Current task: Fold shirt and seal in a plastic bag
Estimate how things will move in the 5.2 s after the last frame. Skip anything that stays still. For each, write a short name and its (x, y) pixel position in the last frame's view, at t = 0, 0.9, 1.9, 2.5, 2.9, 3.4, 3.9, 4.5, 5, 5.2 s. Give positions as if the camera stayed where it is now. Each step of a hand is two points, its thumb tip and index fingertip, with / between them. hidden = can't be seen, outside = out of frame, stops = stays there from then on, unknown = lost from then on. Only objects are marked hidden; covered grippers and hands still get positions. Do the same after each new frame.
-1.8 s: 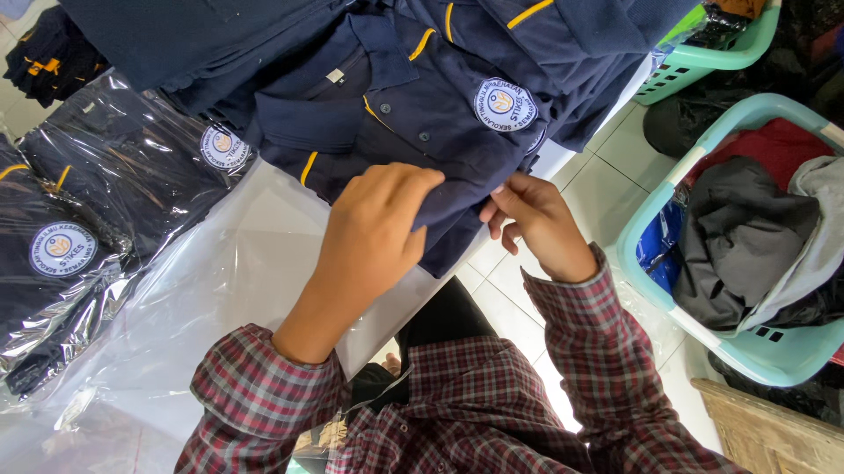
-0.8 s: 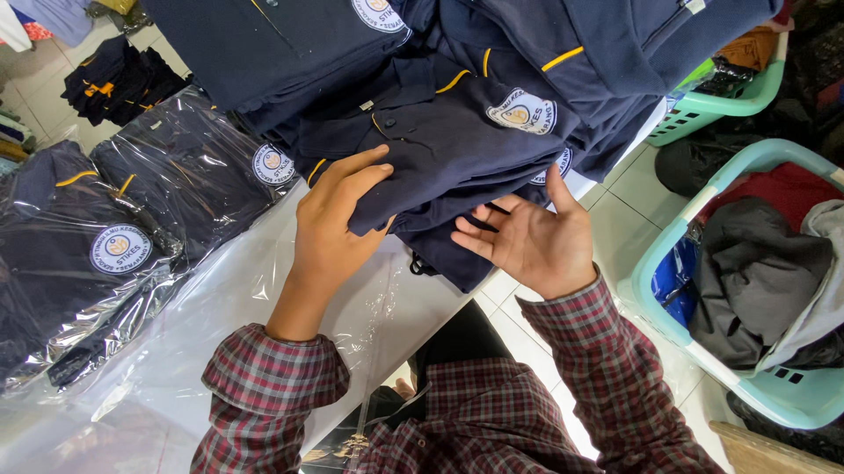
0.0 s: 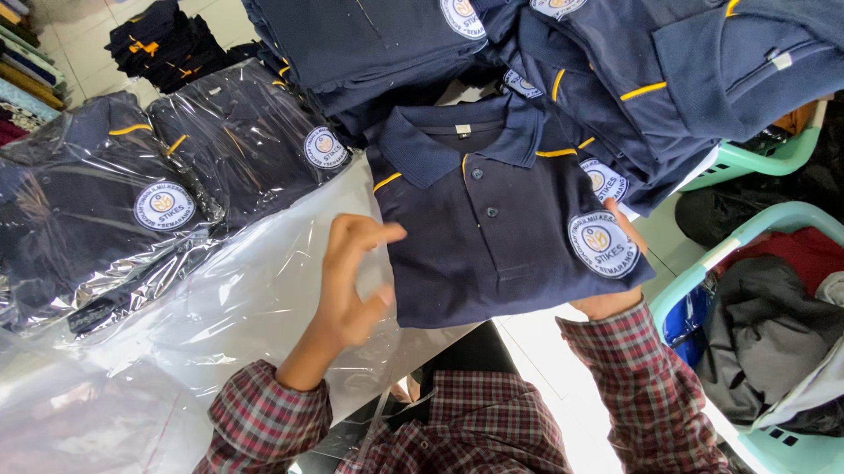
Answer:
navy polo shirt with yellow trim: (501, 217) (475, 229) (337, 295) (301, 324) (312, 316) (303, 316) (278, 328) (248, 335) (272, 343) (246, 317)
left hand: (396, 291)/(404, 230) (433, 196)/(434, 197) (336, 316)/(329, 286) (268, 333)/(261, 305) (258, 317)/(250, 324) (241, 327)/(249, 322) (218, 294)/(223, 279) (203, 387)/(181, 379) (246, 406)/(219, 389) (178, 372)/(162, 349)
right hand: (602, 188)/(539, 219) (550, 203)/(527, 206) (356, 290)/(375, 223) (365, 261)/(360, 233) (381, 287)/(396, 249) (377, 285)/(372, 264) (350, 372)/(345, 341) (305, 271)/(300, 248) (240, 295)/(236, 254) (234, 244)/(245, 227)

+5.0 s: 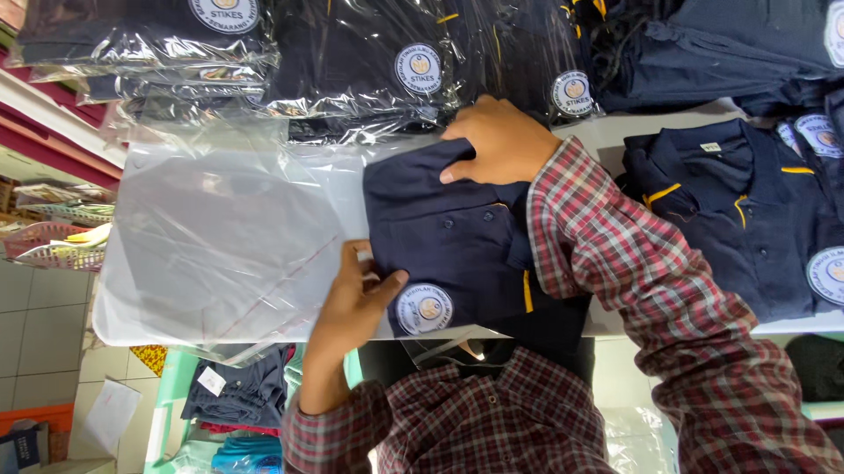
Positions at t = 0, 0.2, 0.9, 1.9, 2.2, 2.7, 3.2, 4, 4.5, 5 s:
navy polo shirt with yellow trim: (455, 237) (465, 202) (528, 181) (533, 225) (529, 229) (534, 228) (529, 209) (493, 212) (486, 221) (477, 231)
left hand: (399, 276)/(379, 248) (381, 214)/(374, 188) (430, 170)/(416, 148) (446, 152)/(446, 143) (494, 175)/(461, 185) (519, 199)/(482, 180) (510, 177)/(492, 140) (513, 353)/(472, 359) (481, 295)/(487, 279) (469, 292)/(457, 265)
right hand: (444, 181)/(450, 143) (475, 133)/(494, 123) (597, 104)/(602, 109) (602, 245)/(605, 200) (581, 252)/(610, 248) (574, 239)/(591, 240) (575, 268)/(584, 242) (590, 244)/(566, 217) (478, 169)/(522, 170) (490, 187)/(485, 186)

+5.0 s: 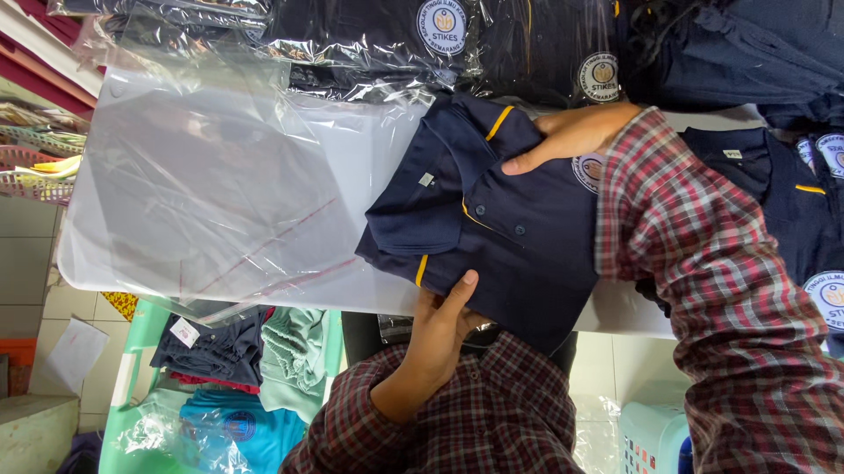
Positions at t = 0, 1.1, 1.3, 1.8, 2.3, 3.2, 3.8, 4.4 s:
navy polo shirt with yellow trim: (488, 215) (511, 213) (522, 212) (564, 216) (579, 241) (734, 316) (718, 309) (723, 285)
clear plastic bag: (382, 151) (382, 151) (382, 151) (382, 151) (382, 151) (478, 203) (486, 171) (470, 129)
left hand: (471, 277)/(459, 246) (457, 216)/(438, 172) (486, 244)/(465, 183) (500, 318)/(511, 264) (457, 281)/(462, 290) (461, 339)/(480, 299) (458, 198)/(440, 202) (388, 68)/(349, 96)
right hand: (507, 169)/(499, 167) (521, 234)/(551, 204) (526, 232)/(548, 206) (534, 255)/(535, 210) (568, 272)/(588, 216) (747, 406)/(705, 420) (714, 369)/(660, 328) (692, 331)/(634, 282)

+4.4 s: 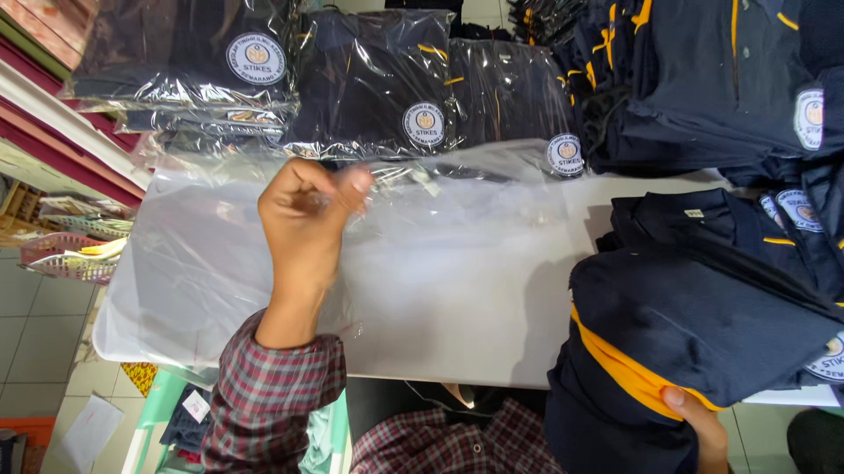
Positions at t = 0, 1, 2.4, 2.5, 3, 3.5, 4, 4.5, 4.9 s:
navy polo shirt with yellow trim: (686, 342) (607, 270) (476, 237) (461, 235) (433, 283) (426, 257) (444, 217) (454, 213) (468, 199)
clear plastic bag: (448, 211) (456, 73) (402, 81) (397, 82) (404, 70) (408, 86) (401, 59) (403, 62) (418, 67)
left hand: (366, 175)/(336, 198) (416, 134)/(403, 127) (424, 131)/(434, 126) (426, 129)/(432, 127) (404, 98)/(414, 90) (315, 61)/(323, 52) (361, 84)/(357, 84) (334, 100)/(319, 60) (337, 101)/(326, 92)
right hand: (671, 391)/(616, 343) (590, 318)/(590, 278) (504, 288)/(500, 224) (495, 285)/(492, 218) (467, 296)/(459, 237) (455, 300)/(424, 218) (446, 252)/(417, 197) (462, 258)/(469, 139) (478, 247)/(470, 176)

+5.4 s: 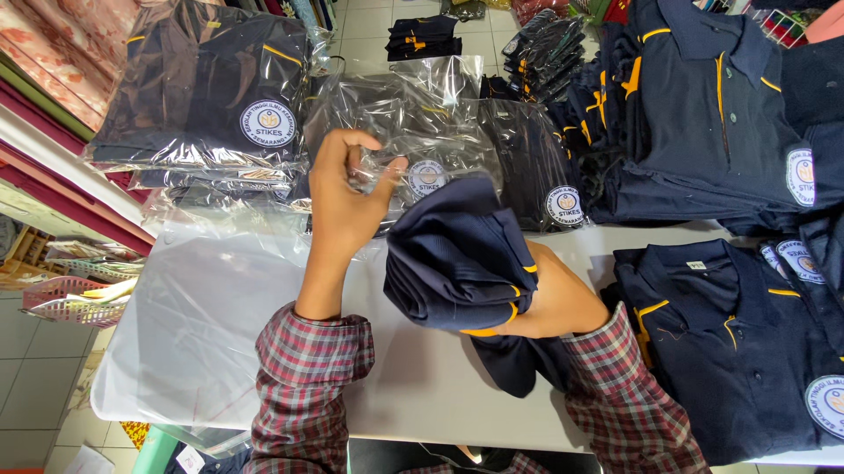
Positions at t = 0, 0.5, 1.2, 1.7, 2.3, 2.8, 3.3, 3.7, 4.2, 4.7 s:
navy polo shirt with yellow trim: (464, 266) (485, 233) (493, 262) (506, 249) (503, 258) (518, 244) (484, 275) (493, 269) (500, 274) (476, 274)
clear plastic bag: (402, 132) (422, 118) (496, 98) (510, 108) (504, 146) (514, 166) (469, 191) (496, 201) (484, 215) (473, 218)
left hand: (386, 165)/(374, 145) (409, 188)/(423, 171) (407, 185)/(447, 180) (462, 214)/(486, 220) (471, 277)/(489, 275) (474, 295)/(481, 267) (480, 304)/(459, 241) (422, 311)/(404, 280) (483, 356)/(496, 346) (481, 374)/(447, 319)
right hand: (480, 319)/(474, 270) (486, 280)/(492, 232) (484, 261)/(483, 225) (488, 246)/(496, 219) (501, 257)/(499, 242) (505, 236)/(527, 211) (479, 276)/(481, 260) (492, 272)/(488, 252) (479, 276)/(493, 240) (445, 296)/(475, 259)

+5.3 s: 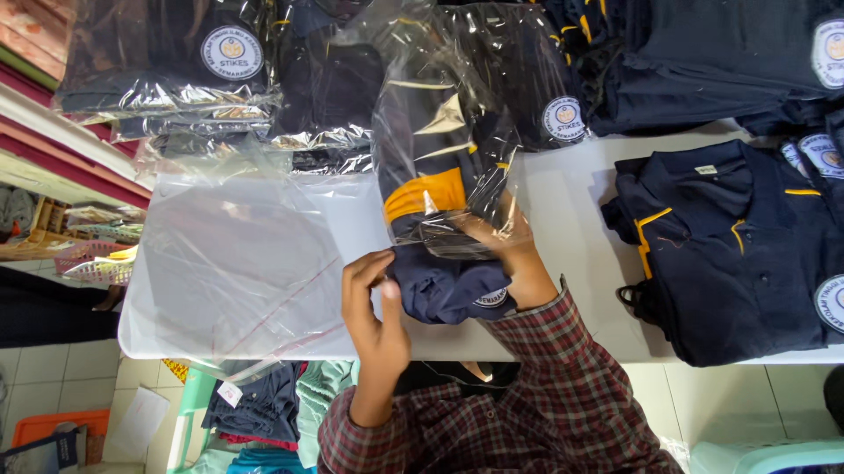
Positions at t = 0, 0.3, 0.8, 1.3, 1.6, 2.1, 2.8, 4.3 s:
navy polo shirt with yellow trim: (446, 204) (442, 212) (442, 203) (430, 218) (432, 258) (440, 258) (453, 255) (443, 254)
clear plastic bag: (442, 132) (432, 140) (443, 137) (406, 152) (412, 197) (419, 208) (411, 213) (408, 194)
left hand: (380, 282)/(388, 262) (406, 251)/(398, 227) (381, 251)/(383, 232) (393, 270)/(379, 246) (432, 328)/(422, 315) (411, 325)/(409, 324) (378, 311)/(379, 306) (309, 176)/(308, 183)
right hand: (441, 211)/(465, 187) (443, 224)/(466, 204) (464, 185)/(465, 174) (424, 240)/(452, 156) (440, 283)/(468, 202) (503, 283)/(512, 228) (512, 329)/(460, 300) (401, 322)/(393, 276)

